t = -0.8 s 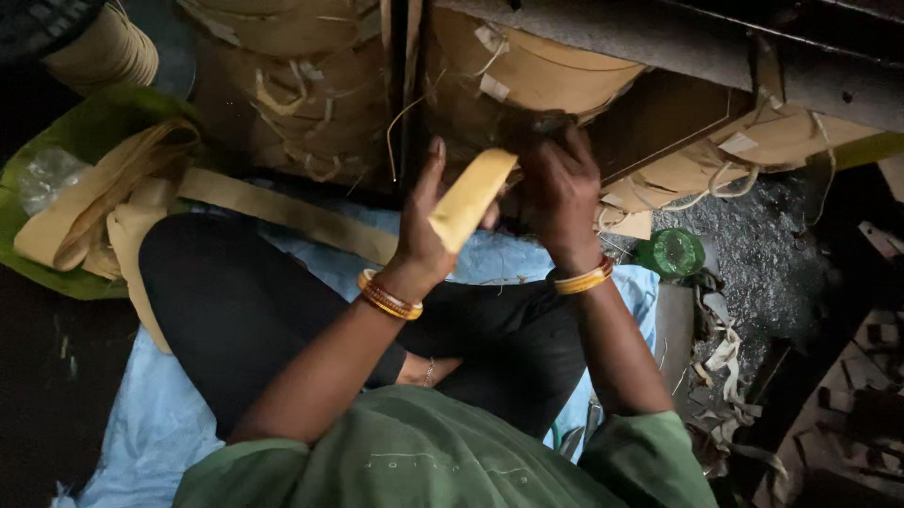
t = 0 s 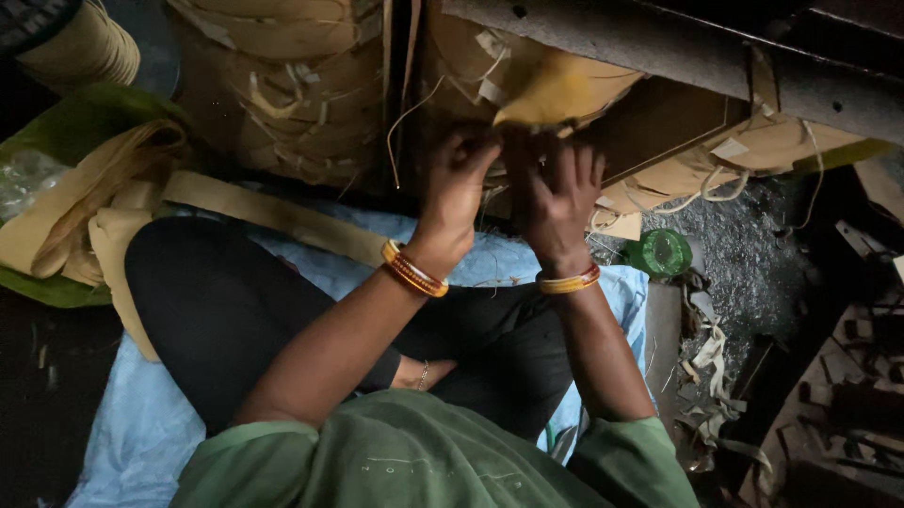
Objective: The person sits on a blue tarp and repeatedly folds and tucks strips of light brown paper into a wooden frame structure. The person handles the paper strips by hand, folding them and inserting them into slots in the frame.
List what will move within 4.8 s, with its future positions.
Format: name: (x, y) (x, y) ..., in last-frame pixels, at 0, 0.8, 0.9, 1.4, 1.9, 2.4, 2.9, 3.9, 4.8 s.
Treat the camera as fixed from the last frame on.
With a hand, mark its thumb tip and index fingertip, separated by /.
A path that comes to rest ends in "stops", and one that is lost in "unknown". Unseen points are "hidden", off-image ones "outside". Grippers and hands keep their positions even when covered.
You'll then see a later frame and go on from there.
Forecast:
short light brown paper strip: (544, 96) (491, 172) (490, 175) (460, 191) (521, 96) (535, 125) (474, 176) (546, 136) (483, 167)
left hand: (496, 143)/(498, 130) (481, 198)/(478, 182) (487, 201)/(482, 188) (464, 159)/(485, 166) (497, 143)/(499, 128) (481, 169)/(489, 145) (479, 173)/(469, 162) (503, 143)/(503, 131) (469, 162)/(456, 139)
right hand: (518, 173)/(515, 141) (519, 178)/(509, 140) (517, 178)/(512, 136) (509, 175)/(512, 146) (521, 160)/(531, 140) (496, 167)/(505, 140) (519, 191)/(517, 145) (505, 173)/(525, 144) (504, 178)/(503, 156)

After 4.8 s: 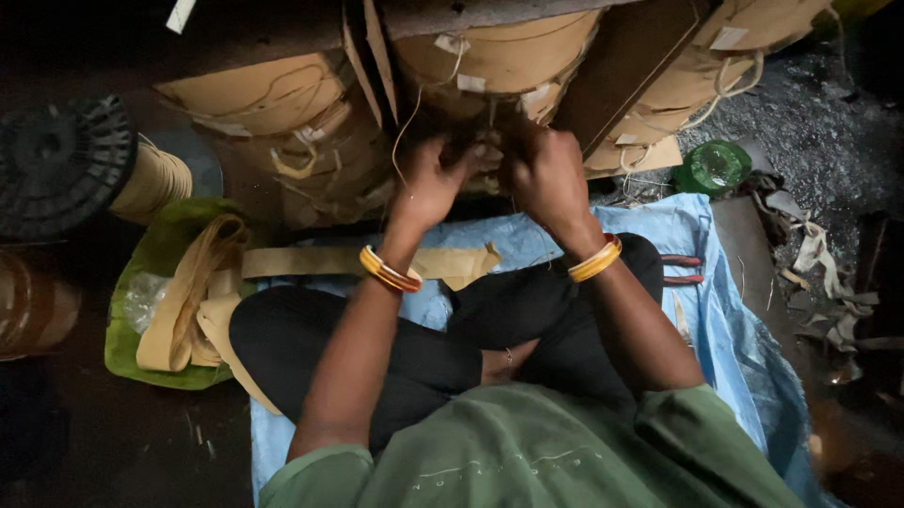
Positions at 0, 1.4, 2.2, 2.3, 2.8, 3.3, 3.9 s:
short light brown paper strip: (487, 152) (531, 101) (483, 135) (480, 132) (496, 125) (518, 130) (507, 134)
left hand: (475, 153)/(457, 137) (499, 125)/(492, 117) (463, 133)/(464, 123) (455, 134)/(459, 122) (456, 129)/(452, 113) (488, 135)/(486, 117) (495, 134)/(487, 115)
right hand: (507, 155)/(500, 136) (501, 149)/(521, 112) (497, 128)/(489, 128) (498, 144)/(499, 120) (496, 143)/(502, 117) (521, 162)/(548, 127) (507, 153)/(509, 112)

